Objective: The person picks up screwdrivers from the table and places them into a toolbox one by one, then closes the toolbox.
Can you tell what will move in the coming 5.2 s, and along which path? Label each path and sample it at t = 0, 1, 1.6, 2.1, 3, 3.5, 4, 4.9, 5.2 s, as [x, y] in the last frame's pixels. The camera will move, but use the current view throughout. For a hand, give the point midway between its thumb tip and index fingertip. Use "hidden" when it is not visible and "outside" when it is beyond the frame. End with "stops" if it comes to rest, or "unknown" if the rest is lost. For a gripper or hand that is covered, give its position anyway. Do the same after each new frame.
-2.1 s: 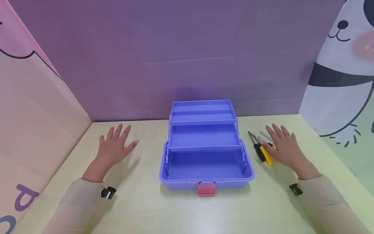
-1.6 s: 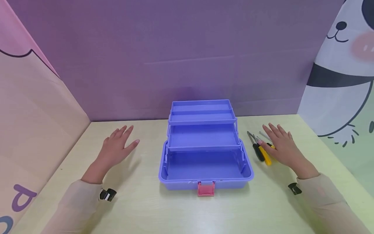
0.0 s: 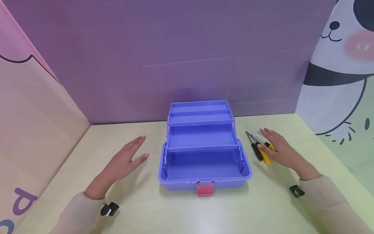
left hand: [143, 145] [153, 154] [158, 161] [158, 163] stops
right hand: [252, 138] [267, 134] [270, 136] [270, 136] [279, 141] [279, 144] [277, 146] stops

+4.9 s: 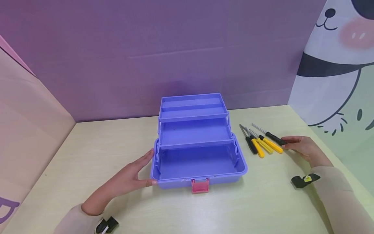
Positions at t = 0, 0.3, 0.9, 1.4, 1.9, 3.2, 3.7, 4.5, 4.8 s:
black-handled screwdriver with long thin shaft: [271, 135] [270, 135] [271, 134] [272, 134] [272, 134] [270, 134] [268, 129] [263, 124] [262, 122]
right hand: [271, 142] [272, 142] [273, 140] [275, 139] [275, 137] [273, 140] [273, 135] [269, 130] [269, 128]

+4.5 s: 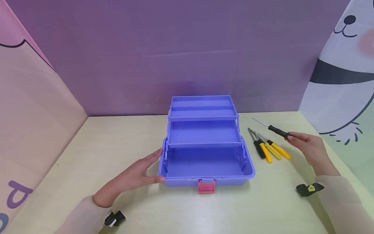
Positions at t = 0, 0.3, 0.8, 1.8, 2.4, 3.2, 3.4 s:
black-handled screwdriver with long thin shaft: [273, 129] [272, 126] [269, 125] [263, 124] [257, 122] [244, 122] [241, 123]
right hand: [279, 134] [279, 133] [275, 130] [270, 129] [266, 127] [255, 126] [252, 126]

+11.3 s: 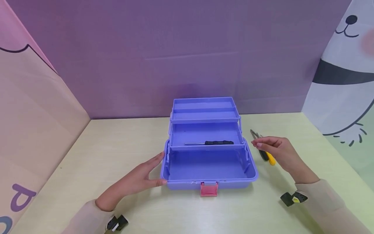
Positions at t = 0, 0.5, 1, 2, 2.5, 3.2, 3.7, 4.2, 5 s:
right hand: [248, 142] [252, 142] [255, 145] [271, 140] [278, 142] [278, 146] [277, 148] [277, 151] [278, 151]

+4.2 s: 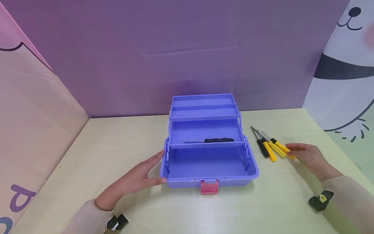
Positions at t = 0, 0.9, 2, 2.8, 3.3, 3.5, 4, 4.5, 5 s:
yellow screwdriver with black collar: [278, 144] [278, 144] hidden [277, 137] [275, 135] [274, 131] [270, 126] [267, 123] [262, 122]

